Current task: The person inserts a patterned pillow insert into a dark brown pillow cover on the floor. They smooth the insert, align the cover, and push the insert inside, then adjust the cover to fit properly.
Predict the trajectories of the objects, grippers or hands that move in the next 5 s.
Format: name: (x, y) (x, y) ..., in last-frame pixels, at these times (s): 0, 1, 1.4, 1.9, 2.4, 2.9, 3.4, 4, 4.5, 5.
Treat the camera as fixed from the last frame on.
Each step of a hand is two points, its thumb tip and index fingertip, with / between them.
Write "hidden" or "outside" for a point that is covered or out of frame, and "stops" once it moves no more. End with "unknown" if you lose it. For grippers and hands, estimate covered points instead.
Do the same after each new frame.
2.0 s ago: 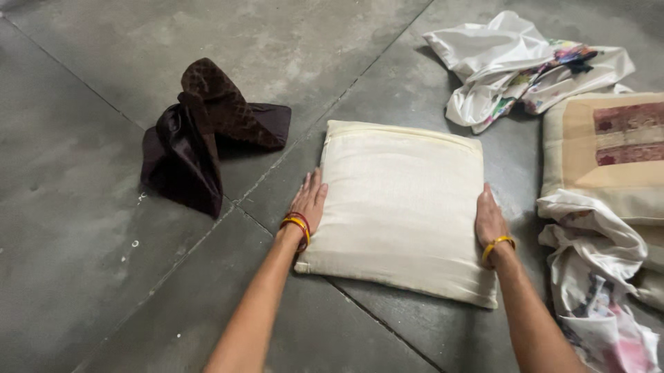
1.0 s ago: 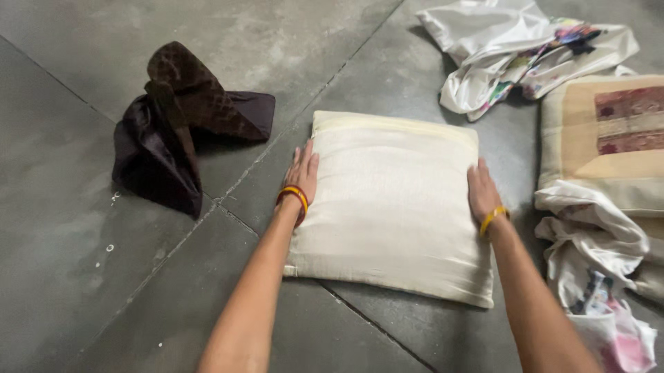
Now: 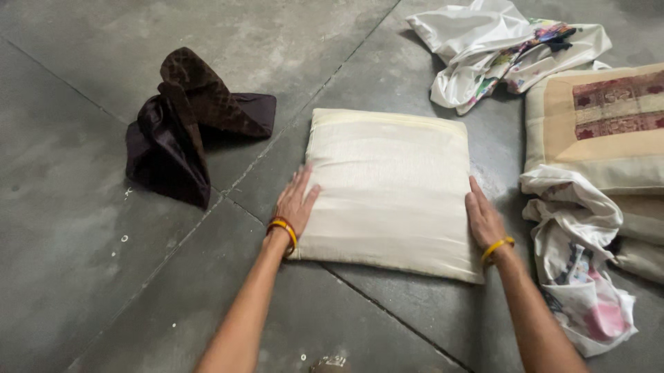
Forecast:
cream patterned pillow insert: (388, 192) (386, 179) (409, 152) (369, 194) (380, 190) (366, 192) (362, 191) (378, 182) stops
left hand: (321, 187)/(312, 161) (307, 194)/(304, 172) (332, 181)/(328, 181) (278, 178)/(295, 173) (336, 146)/(297, 116) (368, 165)/(356, 142) (361, 146)/(348, 122) (312, 155)/(298, 132) (376, 195)/(360, 164) (345, 211)/(331, 175)
right hand: (468, 192)/(473, 176) (464, 195)/(468, 174) (440, 121)/(464, 97) (351, 213)/(345, 161) (412, 179)/(445, 163) (440, 189)/(451, 196) (367, 165)/(367, 141) (408, 136)/(414, 116) (425, 195)/(438, 176) (464, 208)/(470, 188)

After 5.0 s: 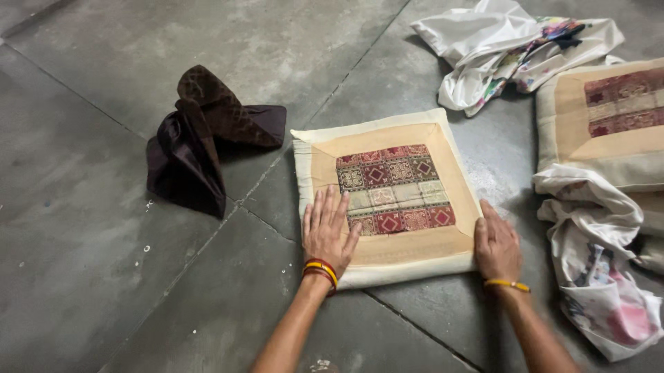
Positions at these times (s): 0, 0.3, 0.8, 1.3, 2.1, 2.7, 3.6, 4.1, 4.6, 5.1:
cream patterned pillow insert: (389, 197) (386, 192) (423, 190) (424, 199) (442, 200) (423, 184) (422, 168) (431, 189) (436, 186) (436, 186)
dark brown pillow cover: (205, 139) (205, 139) (205, 139) (205, 139) (205, 139) (205, 139) (205, 139) (212, 145) (296, 186) (301, 170)
left hand: (359, 224)/(344, 189) (354, 205)/(316, 184) (364, 205)/(361, 206) (335, 196)/(332, 196) (377, 211)/(373, 219) (369, 221)/(357, 227) (345, 205)/(336, 167) (264, 179)/(232, 164) (369, 230)/(355, 202) (319, 205)/(312, 192)
right hand: (477, 218)/(482, 198) (412, 193)/(426, 166) (365, 196)/(357, 172) (366, 213)/(355, 197) (448, 205)/(482, 181) (429, 237)/(385, 215) (390, 213)/(389, 201) (371, 204)/(389, 208) (378, 166)/(390, 176) (379, 150)/(377, 148)

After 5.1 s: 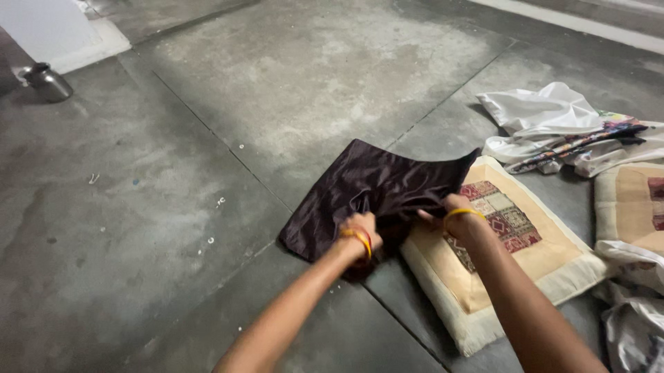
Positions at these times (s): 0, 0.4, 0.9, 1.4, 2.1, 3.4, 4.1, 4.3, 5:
cream patterned pillow insert: (498, 243) (498, 243) (493, 246) (500, 246) (530, 286) (449, 238) (458, 196) (464, 203) (478, 228)
dark brown pillow cover: (368, 202) (398, 114) (383, 169) (383, 169) (383, 169) (390, 143) (391, 129) (399, 130) (421, 136)
left hand: (372, 238)/(367, 224) (344, 151)/(351, 139) (397, 282)/(425, 236) (425, 254)/(449, 232) (549, 269)/(522, 256) (355, 185)/(378, 168) (383, 175)/(381, 155) (385, 186)/(380, 166) (414, 195)/(402, 189)
right hand: (437, 199)/(434, 197) (432, 164)/(433, 163) (489, 209)/(530, 195) (497, 225)/(534, 192) (531, 283)/(522, 276) (476, 243)/(440, 233) (461, 215)/(479, 194) (465, 217)/(469, 201) (442, 221)/(458, 206)

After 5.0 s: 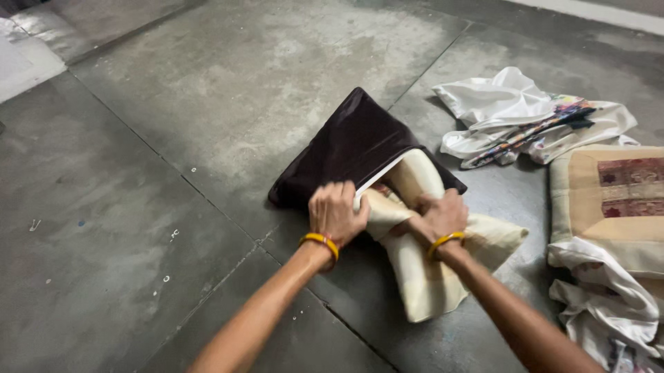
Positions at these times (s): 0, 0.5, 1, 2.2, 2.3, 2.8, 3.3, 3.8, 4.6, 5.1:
cream patterned pillow insert: (431, 233) (438, 250) (450, 277) (491, 268) (487, 261) (467, 281) (487, 274) (492, 263) (486, 243) (508, 200)
dark brown pillow cover: (351, 150) (347, 171) (400, 168) (490, 180) (503, 177) (427, 188) (523, 197) (504, 192) (502, 195) (447, 167)
left hand: (367, 199)/(353, 194) (394, 154)/(398, 148) (463, 203)/(463, 204) (438, 240)/(441, 231) (450, 216)/(443, 198) (497, 209)/(498, 208) (459, 210)/(463, 203) (447, 237)/(416, 228) (456, 229)/(429, 216) (460, 229)/(461, 216)
right hand: (399, 221)/(415, 203) (393, 256)/(397, 229) (402, 239)/(421, 215) (489, 219)/(501, 226) (477, 220)/(494, 224) (434, 223)/(449, 217) (497, 210)/(503, 210) (470, 210)/(489, 215) (454, 279)/(514, 240) (492, 197)/(534, 189)

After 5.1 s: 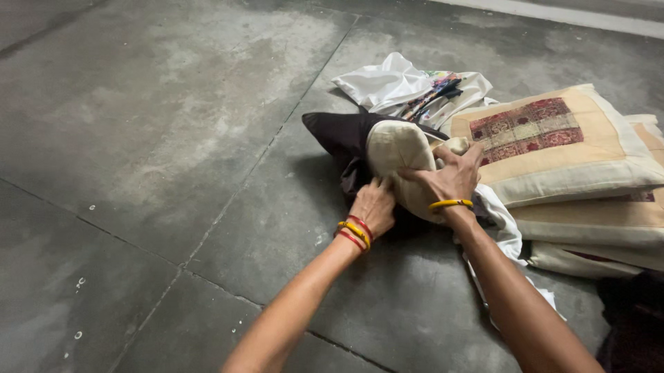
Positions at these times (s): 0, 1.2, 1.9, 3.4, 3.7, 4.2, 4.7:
cream patterned pillow insert: (413, 171) (399, 158) (402, 195) (391, 221) (409, 240) (380, 248) (394, 221)
dark brown pillow cover: (353, 150) (361, 169) (384, 186) (366, 190) (356, 201) (349, 209) (359, 220)
left hand: (385, 206)/(385, 195) (419, 241)/(410, 216) (355, 217)/(370, 190) (456, 220)/(460, 206) (429, 227)/(432, 215) (442, 220)/(438, 218) (375, 235)/(382, 212)
right hand: (399, 172)/(432, 157) (384, 154)/(416, 137) (454, 220)/(432, 210) (437, 257)/(421, 246) (455, 262)/(444, 252) (450, 230)/(443, 221) (425, 222)/(431, 198)

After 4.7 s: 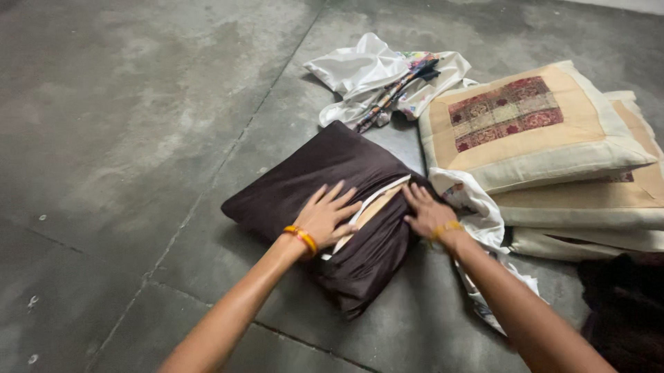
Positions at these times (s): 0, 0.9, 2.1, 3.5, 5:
dark brown pillow cover: (337, 212) (343, 212) (351, 216) (322, 202) (336, 224)
left hand: (353, 227)/(359, 203) (306, 256)/(310, 251) (295, 265)/(290, 258) (211, 227)/(220, 233) (261, 202)/(246, 190)
right hand: (404, 210)/(409, 185) (320, 274)/(334, 255) (430, 195)/(437, 191) (385, 243)/(404, 232) (385, 164)/(399, 149)

